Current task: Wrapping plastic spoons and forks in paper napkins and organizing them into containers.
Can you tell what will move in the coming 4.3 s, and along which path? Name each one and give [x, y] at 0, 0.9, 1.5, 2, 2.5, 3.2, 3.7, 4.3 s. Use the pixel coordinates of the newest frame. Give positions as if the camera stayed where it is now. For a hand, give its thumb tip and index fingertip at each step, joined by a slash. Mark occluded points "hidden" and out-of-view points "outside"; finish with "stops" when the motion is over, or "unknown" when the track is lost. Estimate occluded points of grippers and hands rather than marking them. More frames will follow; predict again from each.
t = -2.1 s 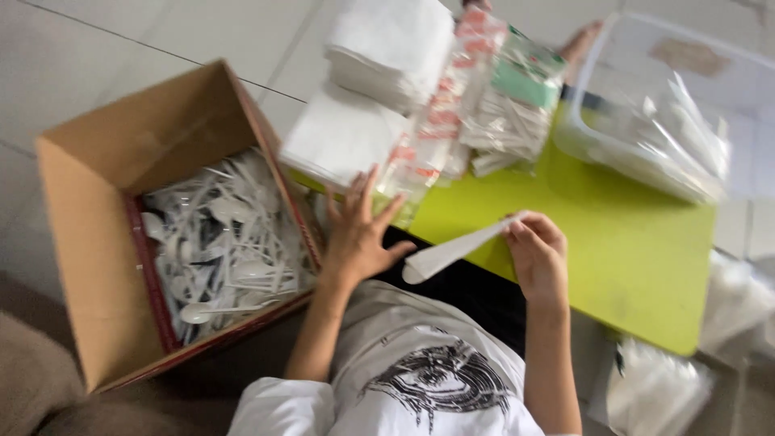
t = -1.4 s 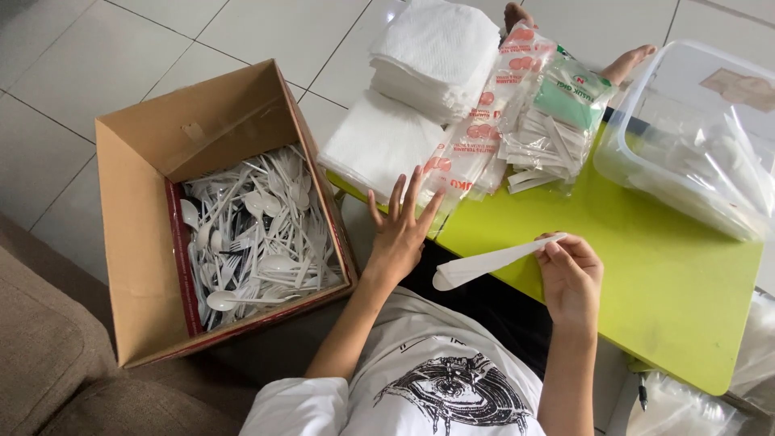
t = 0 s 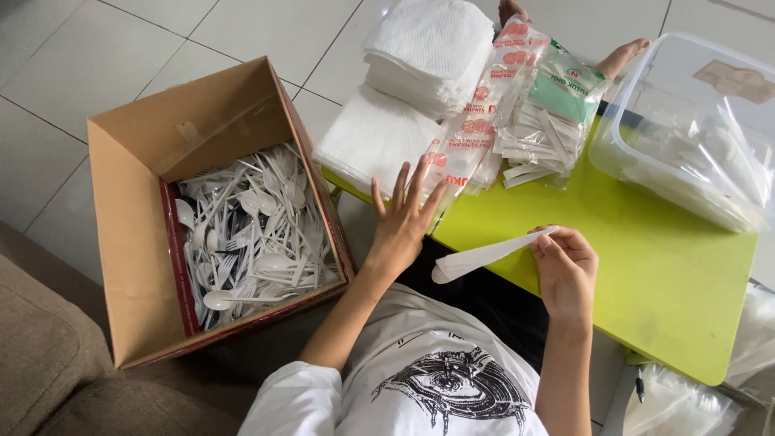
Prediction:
napkin-wrapped cutlery roll: [487, 256] [487, 256] [511, 266] [537, 270] [712, 289] [729, 305] [710, 317] [726, 339]
clear plastic sleeve: hidden [425, 192] [395, 249] [461, 257] [489, 270] [488, 269] [487, 273] [496, 281]
left hand: [399, 225]/[446, 183] [389, 215]/[394, 211] [374, 291]/[396, 238] [472, 240]/[452, 188] [504, 268]/[492, 224] [498, 269]/[492, 232] [495, 268]/[495, 236] [505, 280]/[511, 246]
right hand: [544, 240]/[550, 233] [546, 240]/[550, 233] [561, 238]/[564, 229] [582, 252]/[583, 242] [562, 290]/[548, 295] [567, 269]/[555, 273] [556, 285]/[544, 289] [562, 287]/[545, 287]

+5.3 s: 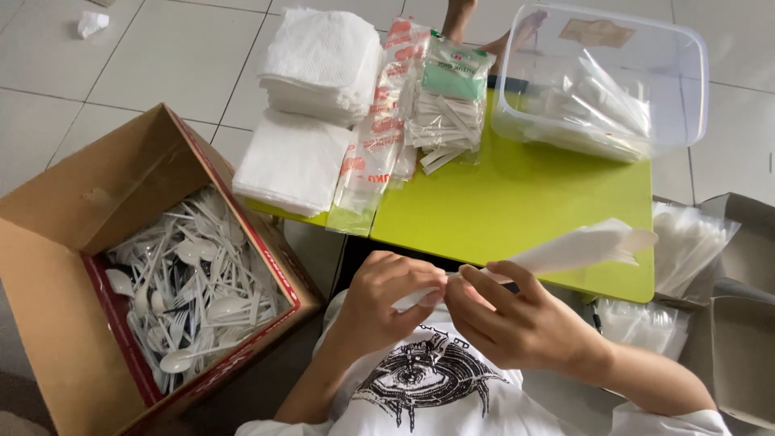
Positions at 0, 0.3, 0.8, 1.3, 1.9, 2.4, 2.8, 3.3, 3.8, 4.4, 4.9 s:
napkin-wrapped cutlery roll: [572, 249] [584, 264] [556, 261] [465, 184] [462, 195] [467, 197] [471, 206] [454, 206] [407, 256] [419, 229] [591, 95]
clear plastic sleeve: [421, 294] [428, 304] [411, 293] [412, 261] [417, 274] [419, 273] [420, 272] [424, 273] [425, 271] [426, 225] [592, 92]
left hand: [441, 298]/[444, 287] [443, 317]/[450, 303] [436, 296]/[441, 297] [414, 241]/[418, 243] [420, 249]/[426, 257] [423, 253]/[426, 246] [424, 256]/[423, 247] [428, 256]/[427, 252] [421, 248]/[419, 246] [383, 190]/[388, 190] [538, 85]/[537, 83]
right hand: [464, 300]/[451, 293] [459, 312]/[416, 359] [455, 293]/[409, 336] [519, 160]/[517, 137] [514, 160]/[508, 149] [518, 167]/[507, 155] [510, 181]/[506, 157] [482, 172]/[473, 151] [409, 218]/[396, 203] [464, 244]/[453, 232] [646, 123]/[656, 117]

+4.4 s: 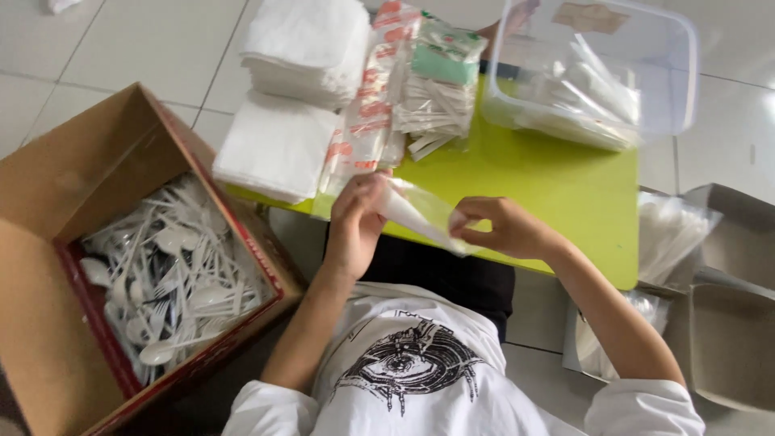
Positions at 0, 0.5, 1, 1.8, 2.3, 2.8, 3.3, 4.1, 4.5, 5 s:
napkin-wrapped cutlery roll: [414, 219] [591, 86] [586, 68] hidden hidden hidden hidden hidden hidden hidden
clear plastic sleeve: [421, 216] [592, 83] [589, 66] hidden hidden hidden hidden hidden hidden hidden
left hand: [379, 179]/[384, 179] [538, 74]/[538, 72] [554, 49]/[561, 19] [488, 43]/[501, 31] [157, 263]/[157, 262] [218, 303]/[210, 294] [182, 287]/[185, 284] [153, 250]/[155, 253] [169, 232]/[172, 248] [130, 255]/[125, 247]
right hand: [459, 235]/[448, 223] [643, 116]/[653, 110] [667, 63]/[671, 43] [663, 31]/[640, 26] [172, 168]/[152, 162] [205, 236]/[197, 231] [207, 225]/[197, 216] [210, 221]/[179, 198] [193, 225]/[190, 226] [164, 216]/[168, 218]

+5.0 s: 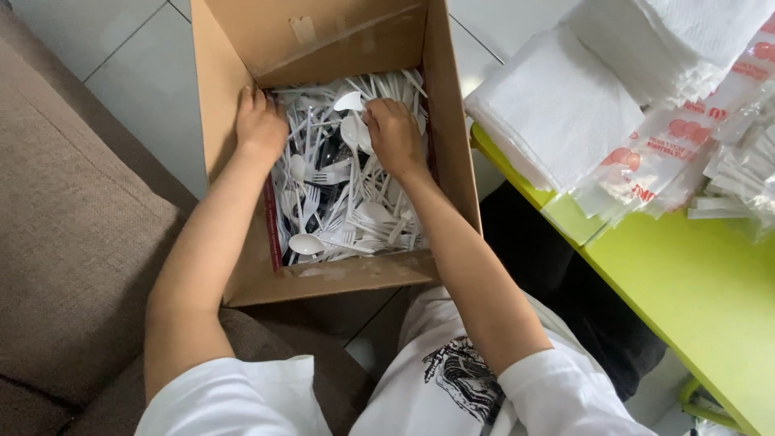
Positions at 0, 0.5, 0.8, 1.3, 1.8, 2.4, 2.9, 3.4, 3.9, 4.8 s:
white plastic spoon: [363, 111] [364, 101] [361, 98] [367, 102] [368, 89] [377, 77] [366, 61] [341, 78] [335, 88] [329, 82]
white plastic fork: hidden hidden [295, 127] [285, 124] [373, 89] [377, 73] [377, 65] [346, 75] [338, 88] [332, 82]
left hand: [281, 115]/[277, 102] [294, 128]/[293, 129] [304, 139]/[295, 136] [262, 125]/[251, 133] [343, 129]/[345, 125] [365, 127]/[362, 125] [379, 123]/[383, 124] [331, 65]/[330, 42] [329, 62]/[330, 43] [317, 31]/[318, 41]
right hand: [367, 108]/[367, 112] [377, 114]/[371, 107] [376, 117]/[366, 104] [357, 130]/[363, 123] [358, 118]/[363, 114] [371, 103]/[372, 102] [378, 95]/[375, 94] [360, 111]/[358, 103] [348, 124]/[350, 108] [343, 116]/[340, 113]

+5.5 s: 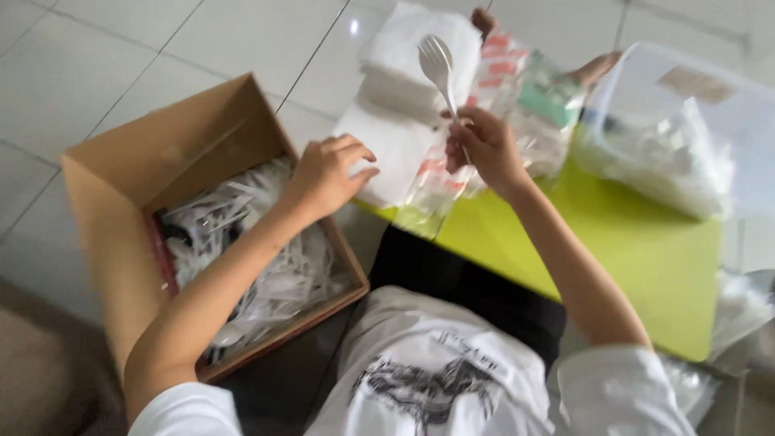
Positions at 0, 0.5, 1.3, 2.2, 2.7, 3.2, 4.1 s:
white plastic spoon: [446, 92] [513, 92] outside [721, 278] [770, 294] [742, 286] [573, 227]
white plastic fork: [448, 92] [516, 92] outside [723, 278] [771, 295] [743, 287] [576, 227]
white paper napkin: [385, 151] [385, 144] [627, 224] [643, 259] [578, 285] [606, 285] [649, 246]
left hand: [368, 170]/[368, 160] [385, 169]/[380, 169] [699, 210]/[702, 200] [600, 292]/[610, 274] [544, 276]/[571, 265] [568, 290]/[588, 262] [586, 283]/[615, 278]
right hand: [454, 123]/[446, 112] [523, 135]/[514, 121] outside [713, 296]/[705, 276] [746, 307]/[741, 289] [733, 308]/[737, 288] [592, 263]/[595, 250]

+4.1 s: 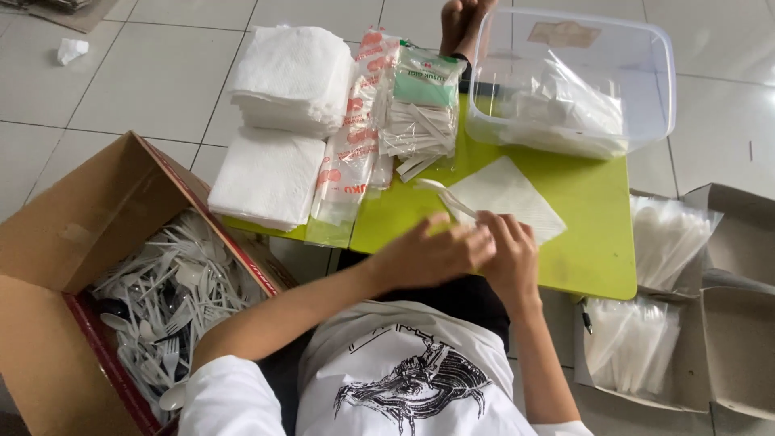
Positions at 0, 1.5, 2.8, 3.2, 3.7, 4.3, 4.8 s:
white plastic spoon: [453, 202] [488, 238] [480, 237] [479, 232] [474, 232] stops
white plastic fork: [455, 201] [490, 238] [481, 237] [480, 232] [475, 233] stops
white paper napkin: [503, 208] [503, 208] [503, 208] [503, 208] [503, 208] [488, 200] [483, 202]
left hand: [467, 255]/[492, 240] [468, 240]/[480, 237] [462, 234]/[468, 234] [455, 233]/[466, 231] [453, 233]/[461, 232] [450, 237]/[457, 239] [444, 237]/[456, 236]
right hand: [482, 230]/[479, 217] [522, 248]/[518, 240] [528, 250]/[515, 240] [523, 258]/[514, 242] [489, 267]/[511, 236] [495, 254]/[507, 226] [490, 254]/[488, 217]

